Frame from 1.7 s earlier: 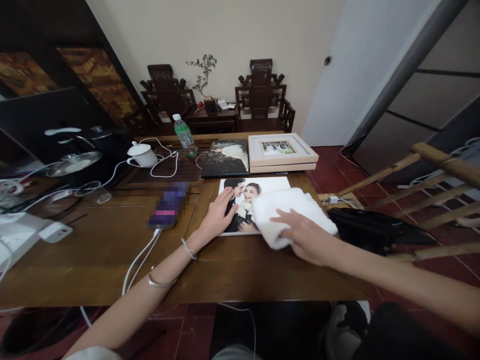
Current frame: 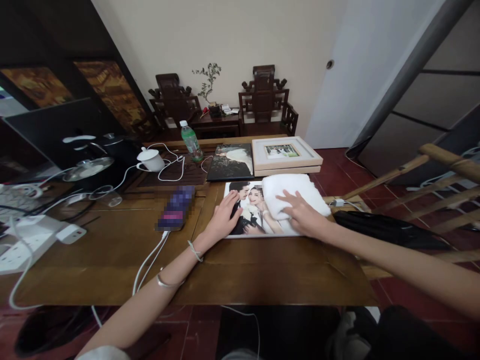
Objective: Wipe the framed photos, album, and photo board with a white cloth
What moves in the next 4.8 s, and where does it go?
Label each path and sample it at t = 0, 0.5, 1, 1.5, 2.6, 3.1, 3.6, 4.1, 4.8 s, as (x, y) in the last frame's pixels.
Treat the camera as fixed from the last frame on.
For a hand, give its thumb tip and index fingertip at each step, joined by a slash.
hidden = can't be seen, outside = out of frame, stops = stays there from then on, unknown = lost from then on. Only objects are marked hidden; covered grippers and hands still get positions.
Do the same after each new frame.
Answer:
folded white cloth: (293, 197) (303, 229) (287, 182) (305, 234) (290, 235) (272, 187) (279, 211) (276, 206) (283, 228)
right hand: (297, 217)/(281, 216) (310, 258)/(291, 260) (291, 193)/(273, 194) (316, 265)/(297, 268) (292, 266)/(274, 266) (268, 201)/(257, 203) (278, 233)/(261, 234) (275, 225)/(258, 225) (280, 262)/(266, 257)

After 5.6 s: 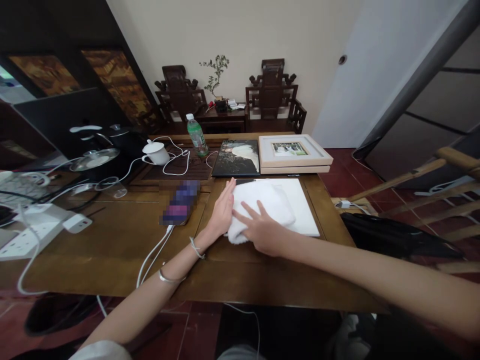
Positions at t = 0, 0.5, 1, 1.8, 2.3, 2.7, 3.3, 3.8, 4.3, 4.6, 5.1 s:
folded white cloth: (260, 208) (291, 203) (247, 181) (316, 217) (303, 190) (308, 199) (307, 202) (303, 195) (312, 223) (298, 188) (313, 223)
left hand: (232, 194)/(237, 181) (247, 206)/(249, 192) stops
right hand: (251, 237)/(243, 235) (290, 227)/(274, 225) (246, 185)/(241, 191) (324, 248)/(304, 250) (311, 205)/(291, 207) (313, 221)/(292, 220) (315, 224)/(293, 225) (312, 217)/(290, 216) (327, 253)/(301, 255) (307, 205)/(286, 206) (322, 255)/(300, 255)

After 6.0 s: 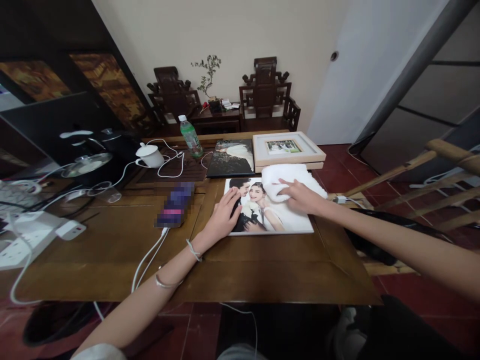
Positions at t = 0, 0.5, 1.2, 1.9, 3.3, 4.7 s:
folded white cloth: (290, 184) (307, 226) (279, 183) (282, 213) (271, 189) (240, 182)
right hand: (295, 199)/(276, 200) (316, 258)/(300, 262) (276, 199)/(260, 198) (282, 239)/(263, 241) (267, 206)/(251, 202) (241, 187)/(231, 191)

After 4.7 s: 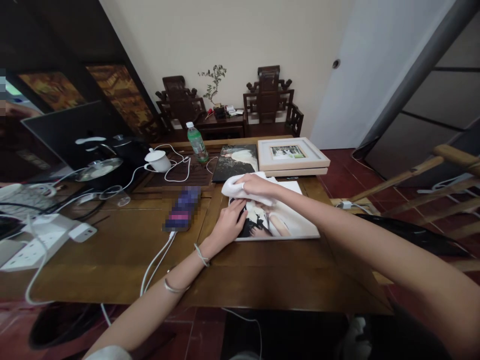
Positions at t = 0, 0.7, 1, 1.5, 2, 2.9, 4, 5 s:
folded white cloth: (246, 187) (305, 196) (310, 240) (292, 187) (307, 216) (289, 184) (283, 188) (286, 210)
right hand: (247, 192)/(237, 195) (309, 206)/(291, 204) (323, 275)/(299, 276) (299, 202)/(279, 203) (317, 242)/(292, 244) (294, 195)/(276, 198) (286, 202)/(268, 205) (291, 233)/(270, 234)

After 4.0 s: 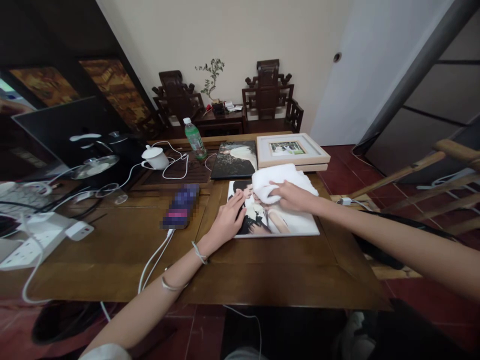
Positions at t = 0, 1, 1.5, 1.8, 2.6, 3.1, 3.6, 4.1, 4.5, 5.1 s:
folded white cloth: (282, 185) (286, 207) (275, 187) (287, 224) (269, 184) (284, 234) (275, 190) (262, 226) (289, 199) (248, 181)
left hand: (245, 209)/(249, 195) (245, 209)/(249, 196) (246, 209)/(248, 194) (245, 209)/(248, 194) (241, 206)/(246, 194) (241, 207)/(246, 193) (242, 204)/(245, 192) (232, 195)/(236, 184) (245, 208)/(249, 194) (245, 208)/(248, 195)
right hand: (285, 199)/(267, 202) (290, 230)/(270, 231) (273, 203)/(257, 203) (290, 253)/(271, 252) (263, 197)/(252, 197) (280, 266)/(265, 264) (270, 207)/(256, 205) (269, 253)/(255, 259) (290, 219)/(272, 220) (248, 189)/(243, 196)

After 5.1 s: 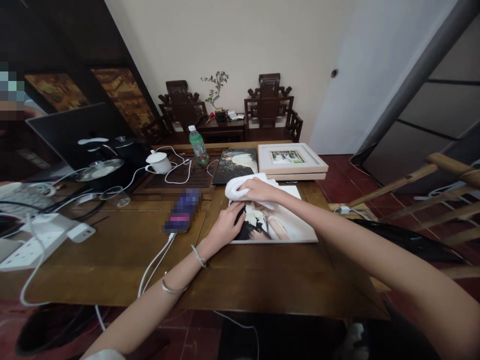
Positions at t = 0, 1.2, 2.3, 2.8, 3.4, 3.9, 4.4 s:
folded white cloth: (250, 188) (299, 211) (309, 235) (291, 187) (309, 240) (286, 195) (291, 216)
right hand: (249, 195)/(244, 202) (309, 230)/(288, 234) (324, 266)/(301, 270) (296, 200)/(278, 202) (317, 274)/(299, 277) (288, 210)/(271, 212) (292, 239)/(276, 238)

